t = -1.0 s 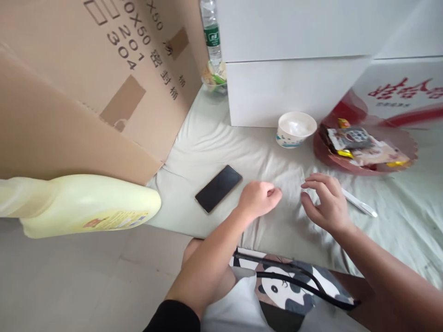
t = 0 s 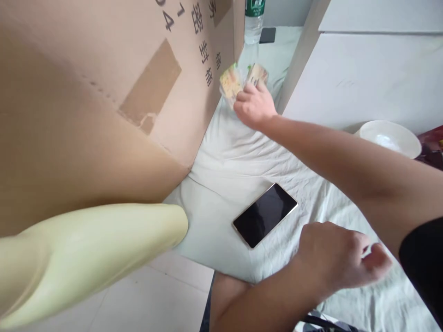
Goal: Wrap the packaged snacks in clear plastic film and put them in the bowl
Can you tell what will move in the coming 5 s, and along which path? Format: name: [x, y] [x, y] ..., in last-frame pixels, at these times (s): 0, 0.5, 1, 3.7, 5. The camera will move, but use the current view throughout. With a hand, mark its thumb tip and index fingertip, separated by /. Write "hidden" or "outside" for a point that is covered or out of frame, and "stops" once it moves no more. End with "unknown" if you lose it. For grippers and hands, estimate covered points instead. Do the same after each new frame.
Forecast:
clear plastic tub: [244, 85] [254, 76] [320, 111] [277, 130] [277, 130]
pair of green-edged cracker packets: [230, 83] [274, 166] [274, 166] hidden [396, 225]
large clear plastic film sheet: hidden [274, 164] [274, 164] hidden [406, 206]
small film-wrapped green snack: [258, 76] hidden hidden [253, 119] [253, 119]
left hand: [389, 261]/[348, 259] [380, 263]/[361, 275] [388, 268]/[368, 280] [365, 229]/[363, 246] outside/[411, 229]
right hand: [236, 107]/[240, 116] [306, 48]/[300, 80] [355, 107]/[364, 91] unknown

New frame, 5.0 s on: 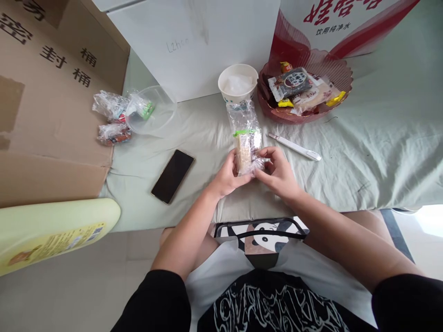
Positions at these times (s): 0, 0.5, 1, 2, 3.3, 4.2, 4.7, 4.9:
pair of green-edged cracker packets: [244, 151] [260, 171] [233, 146] [237, 146] [247, 165] [255, 167] [270, 156] [294, 143]
large clear plastic film sheet: [244, 136] [260, 172] [233, 146] [237, 147] [236, 165] [242, 162] [204, 161] [205, 160]
white utility knife: [296, 148] [296, 148] [288, 142] [254, 155] [299, 144] stops
left hand: [257, 178]/[249, 151] [261, 187]/[247, 143] [242, 159]/[235, 146] [243, 157]/[226, 157] [210, 155]/[202, 140] [207, 146]/[210, 165] [139, 145]/[146, 152] [146, 141]/[155, 154]
right hand: [258, 166]/[262, 155] [261, 160]/[254, 156] [286, 148]/[284, 136] [252, 161]/[253, 160] [281, 149]/[274, 149] [273, 150]/[259, 148] [276, 150]/[267, 147] [285, 148]/[281, 143]

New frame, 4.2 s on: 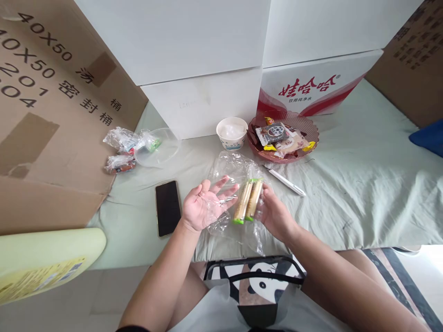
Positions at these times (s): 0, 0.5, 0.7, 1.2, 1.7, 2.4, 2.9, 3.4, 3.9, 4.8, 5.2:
pair of green-edged cracker packets: [248, 201] [260, 192] [280, 181] [293, 113] [296, 119] stops
large clear plastic film sheet: [234, 197] [200, 194] [202, 193] [214, 198] [201, 207] [234, 221] [246, 188] [246, 189] [252, 206] [247, 206] [248, 212]
left hand: [204, 184]/[205, 199] [145, 179]/[150, 185] [151, 175]/[157, 187] [182, 177]/[184, 180] [188, 182]/[202, 196] [197, 186]/[219, 191] [188, 179]/[186, 184] [210, 191]/[199, 174] [201, 217]/[200, 212] [212, 226]/[190, 201] [204, 221]/[197, 230]
right hand: [261, 188]/[250, 184] [263, 188]/[256, 184] [271, 187]/[268, 181] [296, 123]/[305, 91] [234, 225]/[231, 189] unknown

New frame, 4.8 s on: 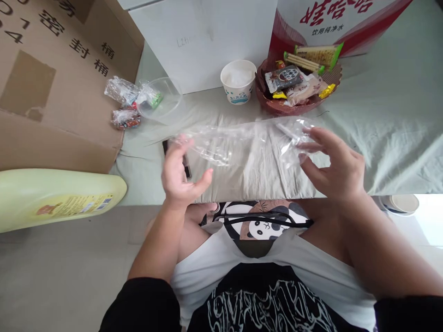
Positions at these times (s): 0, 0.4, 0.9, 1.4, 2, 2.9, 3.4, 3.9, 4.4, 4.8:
large clear plastic film sheet: [246, 148] [247, 157] [251, 164] [259, 173] [251, 159] [250, 156] [248, 159] [266, 168] [231, 179] [248, 152]
left hand: [212, 166]/[191, 141] [205, 163]/[198, 171] [205, 134]/[199, 149] [204, 127]/[210, 140] [218, 148]/[217, 144] [203, 142]/[196, 134] [207, 154]/[209, 147] [200, 143]/[197, 149] [221, 139]/[233, 145] [244, 154]/[242, 151]
right hand: [299, 156]/[295, 134] [290, 161]/[293, 162] [312, 139]/[311, 157] [299, 131]/[299, 144] [294, 129]/[292, 134] [290, 146]/[297, 132] [297, 146]/[295, 145] [341, 150]/[310, 150] [247, 190]/[251, 189] [258, 156]/[259, 151]

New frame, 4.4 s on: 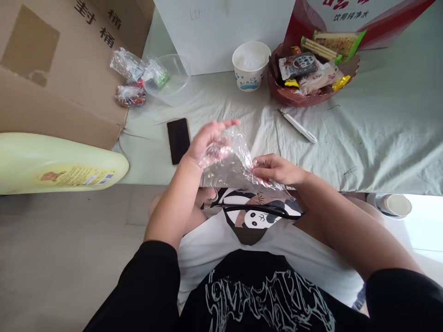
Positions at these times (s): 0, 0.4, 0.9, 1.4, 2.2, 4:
large clear plastic film sheet: [234, 162] [252, 139] [254, 151] [253, 159] [260, 142] hidden
left hand: [229, 120]/[238, 130] [249, 139]/[247, 138] [240, 149]/[242, 141] [237, 131]/[232, 135] [237, 121]/[235, 130] [257, 66]/[262, 60]
right hand: [249, 174]/[253, 174] [263, 143]/[264, 139] [274, 146]/[273, 141] [279, 143]/[269, 140] [283, 124]/[280, 129] [274, 128]/[268, 130]

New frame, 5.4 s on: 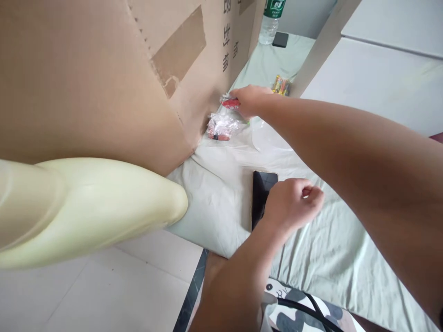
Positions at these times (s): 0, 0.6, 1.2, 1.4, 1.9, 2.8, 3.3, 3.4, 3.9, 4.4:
white utility knife: [419, 234] [419, 234] [429, 233] [438, 241] [442, 245] outside stops
blue and red snack packet: hidden [403, 225] [363, 206] [364, 205] [332, 185] [376, 241] [400, 229] [397, 229] [406, 236] [403, 235]
small clear plastic film sheet: hidden [407, 224] [363, 206] [364, 205] [332, 185] [367, 227] [380, 219] [379, 221] [397, 246] [380, 258]
left hand: [318, 194]/[298, 201] [441, 263]/[392, 209] [375, 215]/[351, 186] [374, 218]/[356, 190] [342, 193]/[329, 176] [362, 209]/[346, 203] [371, 219]/[366, 202] [363, 215]/[361, 210] [378, 258]/[367, 260] [376, 230]/[365, 233]

